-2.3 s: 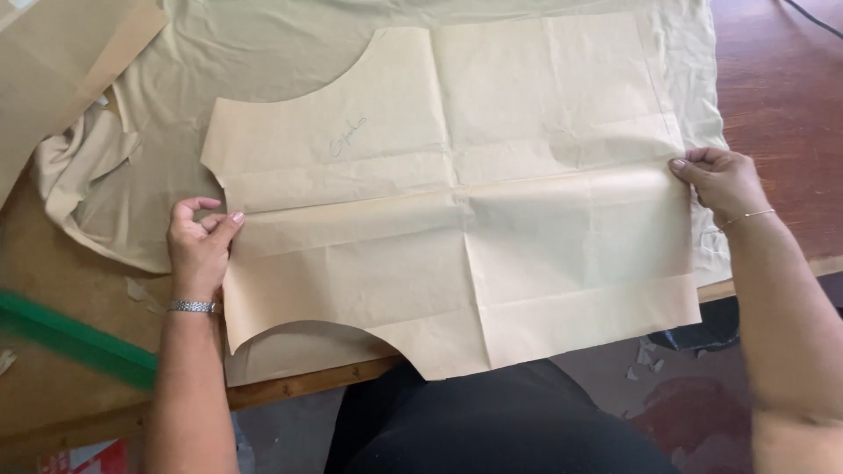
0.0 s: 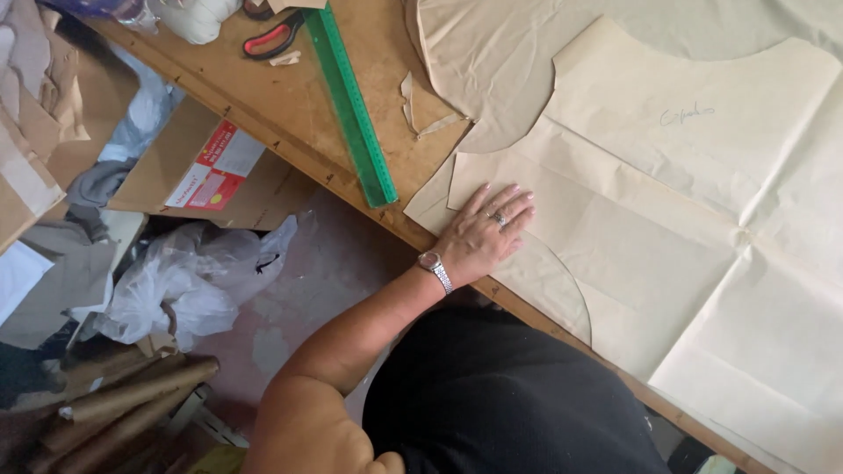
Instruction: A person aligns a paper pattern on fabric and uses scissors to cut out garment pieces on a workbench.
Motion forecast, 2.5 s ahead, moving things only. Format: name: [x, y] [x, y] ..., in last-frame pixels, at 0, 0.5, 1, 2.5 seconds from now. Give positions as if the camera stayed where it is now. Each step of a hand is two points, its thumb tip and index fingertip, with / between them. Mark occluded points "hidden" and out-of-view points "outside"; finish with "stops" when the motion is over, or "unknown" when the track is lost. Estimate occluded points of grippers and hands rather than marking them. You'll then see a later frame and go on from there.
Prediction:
left hand: [522, 241]/[535, 209] [536, 195]/[535, 182] [625, 78]/[620, 68] [797, 121]/outside

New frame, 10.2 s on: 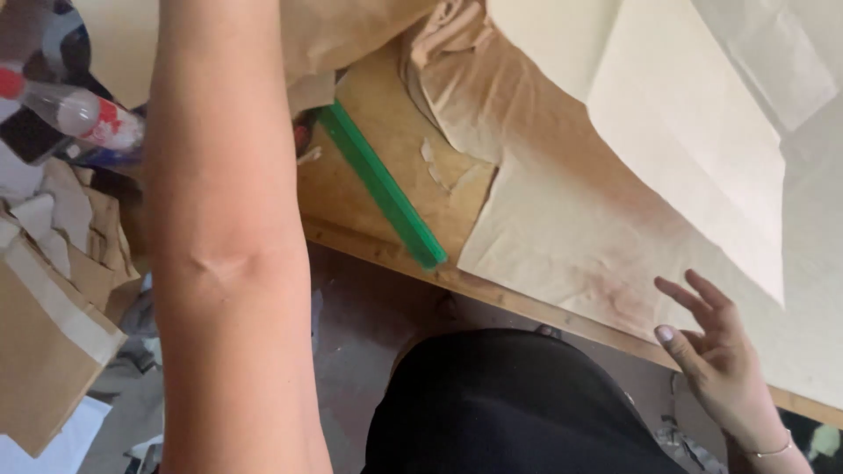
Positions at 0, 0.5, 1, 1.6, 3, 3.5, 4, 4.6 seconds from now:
paper bodice pattern: [544, 45] outside outside outside [748, 228] [805, 232] [767, 218] [770, 232]
right hand: [661, 336]/[681, 279] [475, 248]/[484, 208] [430, 202]/[416, 177] [430, 170]/[404, 158] unknown

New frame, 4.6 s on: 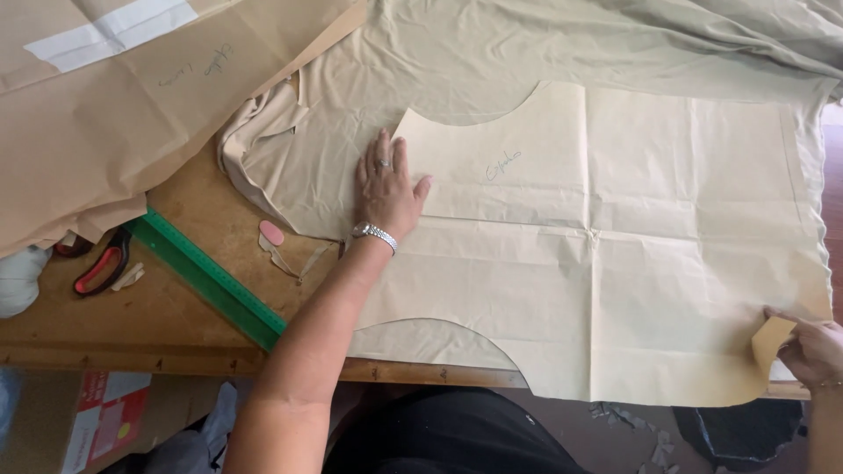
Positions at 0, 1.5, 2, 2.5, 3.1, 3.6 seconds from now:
paper bodice pattern: [590, 237] [391, 114] [245, 131] [119, 145] [177, 109] [177, 109]
red and black scissors: [108, 263] hidden hidden [119, 239] [47, 288] [18, 397]
left hand: [428, 177]/[400, 141] [96, 21]/[94, 33] [31, 165]/outside [127, 267]/[98, 236] [45, 312]/[30, 282] outside

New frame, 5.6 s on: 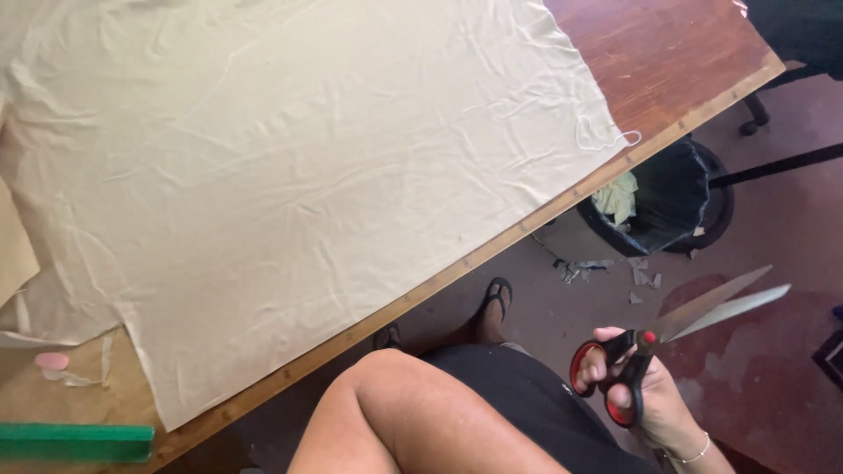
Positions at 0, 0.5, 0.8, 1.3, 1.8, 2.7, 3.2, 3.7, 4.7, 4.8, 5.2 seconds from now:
red and black scissors: [645, 342] [719, 250] [680, 245] [635, 202] [640, 210] [609, 168] [587, 136] [574, 116] [536, 60] [531, 50] [510, 25]
right hand: [615, 394]/[597, 334] [735, 288]/[688, 266] [695, 275]/[672, 277] [636, 230]/[637, 234] [639, 244]/[644, 241] [609, 193]/[616, 200] [585, 162]/[597, 172] [571, 135]/[582, 148] [535, 80]/[556, 90] [530, 65]/[542, 85] [514, 40]/[522, 67]

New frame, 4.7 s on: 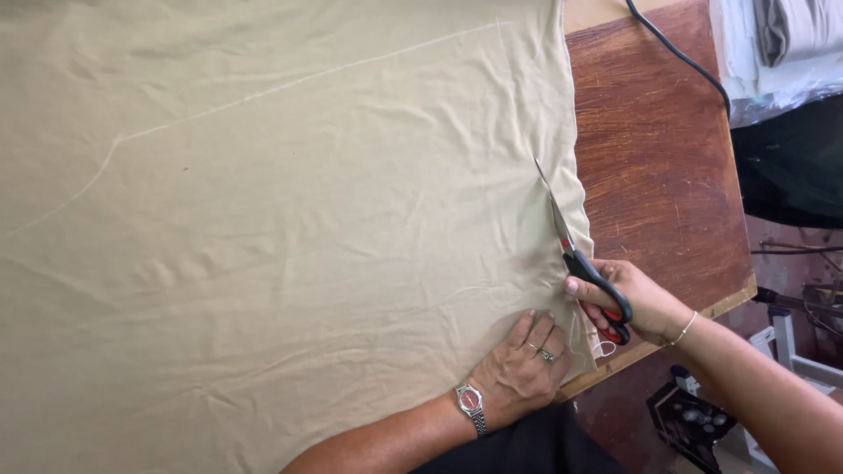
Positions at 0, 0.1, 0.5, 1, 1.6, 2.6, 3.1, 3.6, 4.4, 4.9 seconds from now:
red and black scissors: [569, 250] [568, 237] [553, 197] [542, 166] [530, 107] [600, 222] [679, 171] [662, 288] stops
left hand: [559, 358]/[564, 347] [566, 382]/[565, 344] [564, 388]/[565, 337] [566, 382]/[564, 341] [555, 362]/[563, 342] [569, 385]/[562, 347] [692, 357]/[694, 323] [560, 452]/[556, 448] [571, 449]/[566, 445] [571, 455]/[566, 454]
right hand: [563, 281]/[580, 295] [564, 266]/[565, 279] [554, 227]/[549, 247] [543, 190]/[547, 217] [530, 122]/[527, 164] [582, 270]/[615, 224] [670, 222]/[682, 172] [698, 295]/[672, 270] [709, 290]/[680, 270] [712, 296]/[680, 272]

